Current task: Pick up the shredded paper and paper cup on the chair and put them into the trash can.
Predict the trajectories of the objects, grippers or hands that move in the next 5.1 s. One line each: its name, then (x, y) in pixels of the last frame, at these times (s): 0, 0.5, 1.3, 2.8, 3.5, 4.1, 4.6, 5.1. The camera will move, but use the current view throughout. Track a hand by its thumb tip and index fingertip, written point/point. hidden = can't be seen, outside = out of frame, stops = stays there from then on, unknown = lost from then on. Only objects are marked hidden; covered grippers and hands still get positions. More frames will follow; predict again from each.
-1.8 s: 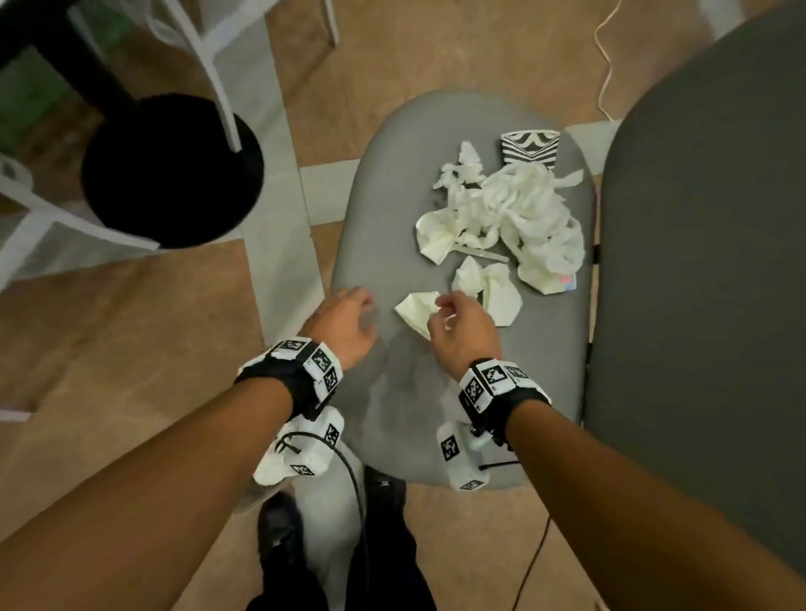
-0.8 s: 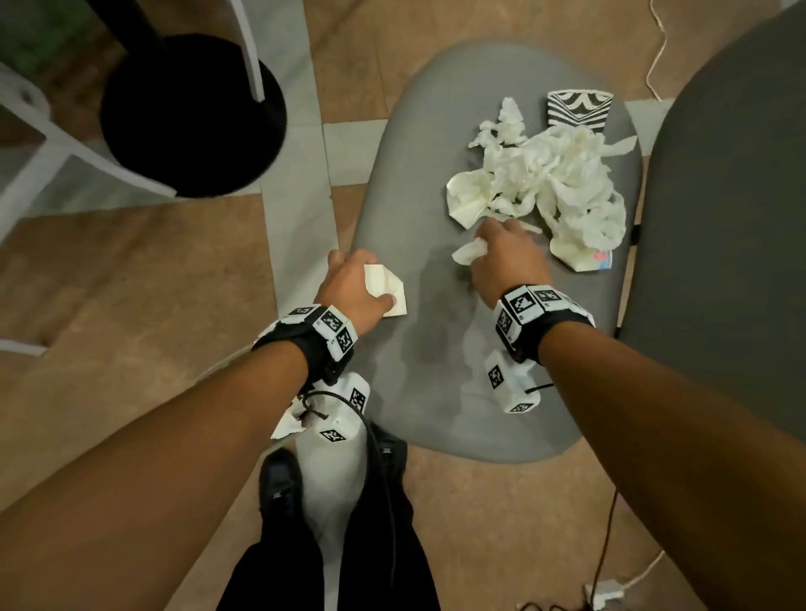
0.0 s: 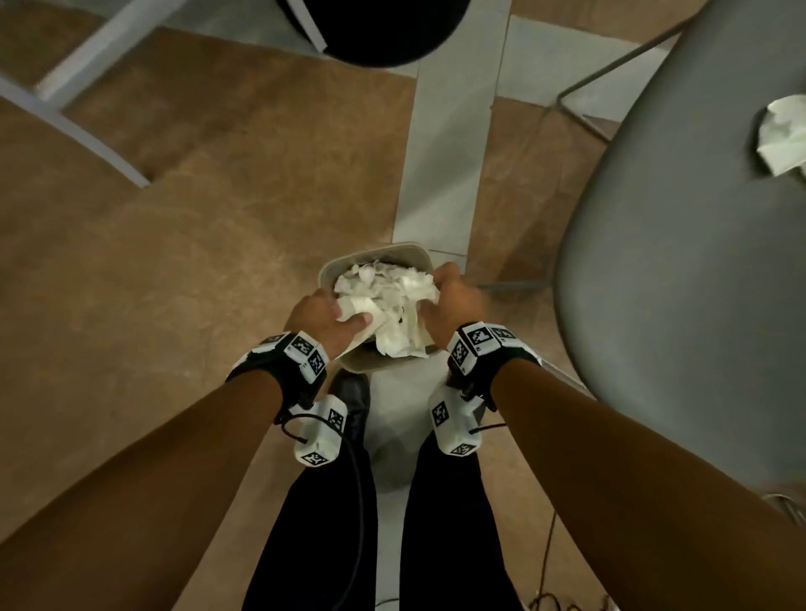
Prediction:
crushed white paper cup: (359, 315) (377, 311) hidden hidden hidden hidden hidden hidden
large bunch of shredded paper: outside outside outside (746, 187) (519, 239) (379, 283) (385, 301) (417, 323)
left hand: (368, 317)/(338, 318) (367, 262)/(362, 272) outside outside/(792, 149) (551, 169)/(526, 193) (384, 300)/(370, 290) (374, 308)/(374, 289) (448, 243)/(460, 250)
right hand: (425, 304)/(434, 281) (422, 288)/(423, 278) outside outside (568, 205)/(551, 227) (391, 302)/(386, 289) (401, 283)/(398, 269) (534, 247)/(507, 245)

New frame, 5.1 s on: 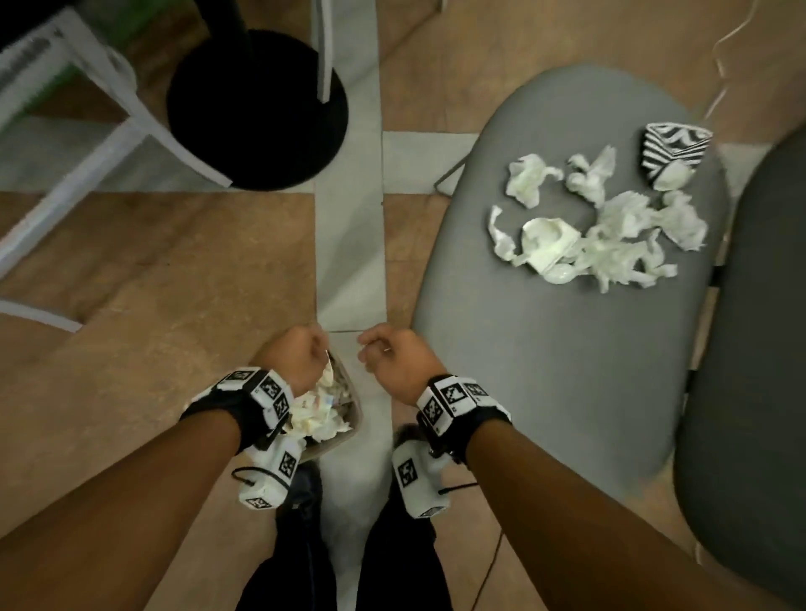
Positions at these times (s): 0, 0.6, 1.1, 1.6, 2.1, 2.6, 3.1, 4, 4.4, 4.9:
crushed white paper cup: (548, 243) (550, 240) (534, 243) (506, 227) (323, 302) (293, 390) (291, 382) hidden hidden hidden
tangle of white paper shreds: (620, 258) (598, 248) (561, 268) (553, 256) (366, 291) (310, 370) (306, 369) hidden hidden hidden
long crumpled paper scrap: (674, 219) (674, 219) (674, 219) (674, 219) (674, 219) (674, 219) (674, 219) (674, 219) (674, 219) (660, 243)
small crumpled paper wad: (530, 178) (530, 178) (501, 300) hidden hidden hidden hidden hidden hidden hidden
short twisted paper strip: hidden hidden hidden (513, 274) (513, 274) (513, 274) (513, 274) (513, 274) (542, 292) hidden
bent paper strip: hidden hidden hidden (550, 355) (550, 355) hidden hidden hidden (554, 336) hidden
left hand: (317, 351)/(331, 354) (552, 280)/(569, 193) (553, 279)/(543, 222) (549, 270)/(506, 215) (354, 338)/(312, 295) (294, 410)/(273, 379) (280, 402)/(272, 372) (444, 279)/(453, 248) (546, 292)/(544, 291) (588, 207)/(598, 178)
right hand: (370, 350)/(353, 350) (620, 257)/(639, 224) (611, 275)/(598, 262) (563, 284)/(572, 290) (354, 329)/(365, 333) (298, 395)/(309, 388) (292, 393)/(304, 366) (498, 327)/(483, 313) (570, 336)/(552, 326) (663, 239)/(661, 223)

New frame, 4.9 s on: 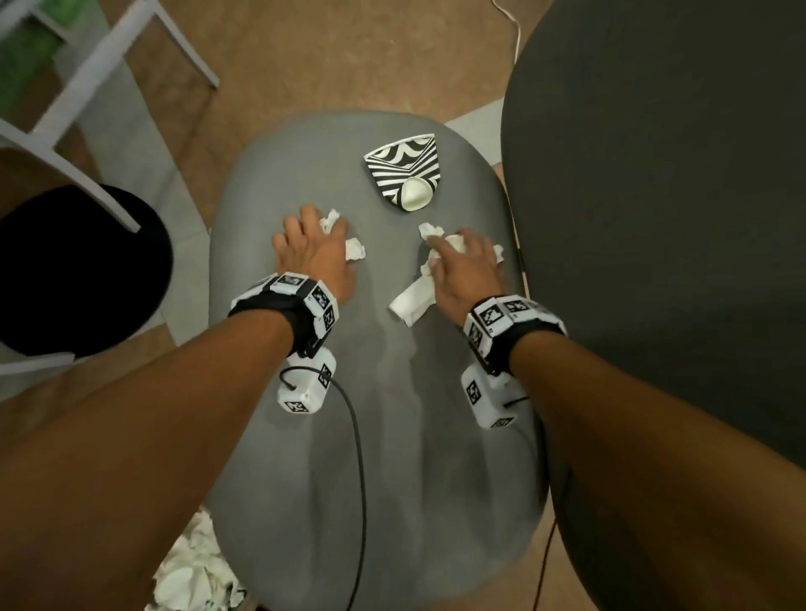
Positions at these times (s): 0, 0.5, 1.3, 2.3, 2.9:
black-and-white striped paper cup: (405, 170) (409, 160) (277, 237) (153, 568) (185, 546)
long crumpled paper scrap: (435, 267) (425, 266) (373, 306) (200, 547) hidden
left hand: (345, 267)/(341, 233) (397, 211)/(436, 187) (274, 297)/(308, 288) (180, 603)/(182, 577) (217, 578)/(213, 542)
right hand: (430, 266)/(427, 246) (438, 289)/(426, 260) (381, 314)/(368, 306) (192, 571)/(192, 544) (211, 579)/(214, 548)

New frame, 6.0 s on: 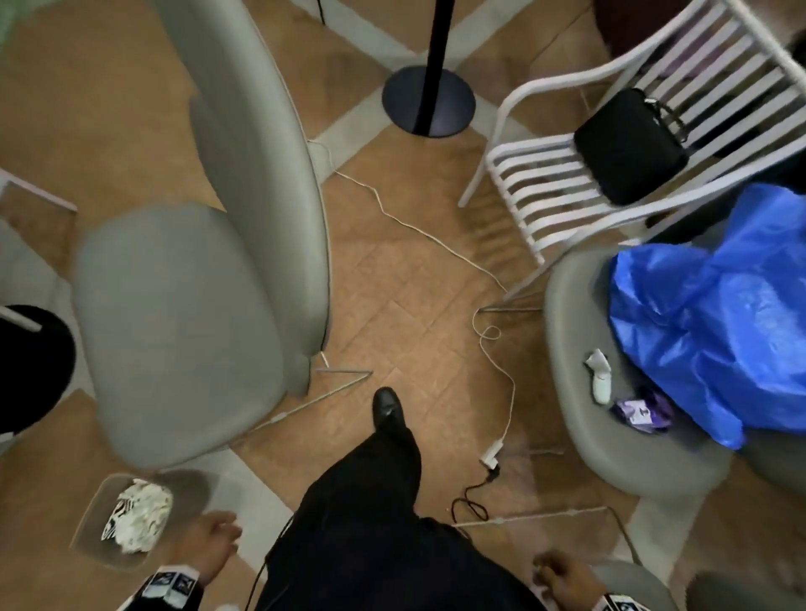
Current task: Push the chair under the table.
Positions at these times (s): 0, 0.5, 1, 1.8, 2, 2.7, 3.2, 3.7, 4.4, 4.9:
gray padded chair: (189, 328) (189, 328) (193, 305) (183, 308) (182, 310) (173, 328) (179, 327) (158, 329) (85, 338) (26, 343)
left hand: (238, 528)/(239, 520) (256, 338)/(256, 327) (263, 157)/(288, 201) (241, 139)/(274, 207) (227, 145)/(262, 211) (136, 309)/(169, 364) (145, 322)/(186, 350) (57, 325)/(95, 353) outside outside

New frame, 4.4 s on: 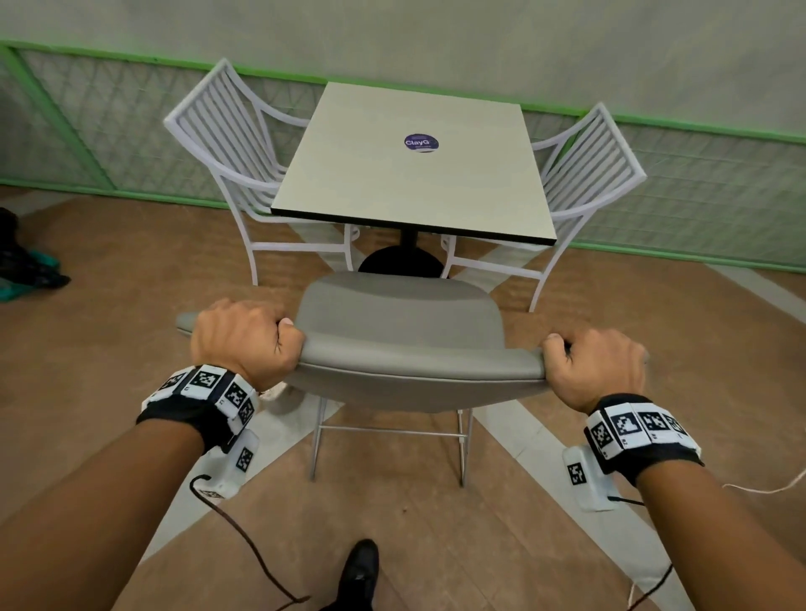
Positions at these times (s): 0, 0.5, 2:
gray padded chair: (401, 346) (397, 278) (409, 253)
left hand: (288, 325)/(269, 346) (301, 244)/(286, 263) (321, 198)/(305, 215)
right hand: (558, 338)/(574, 368) (527, 263)/(545, 285) (524, 213)/(528, 234)

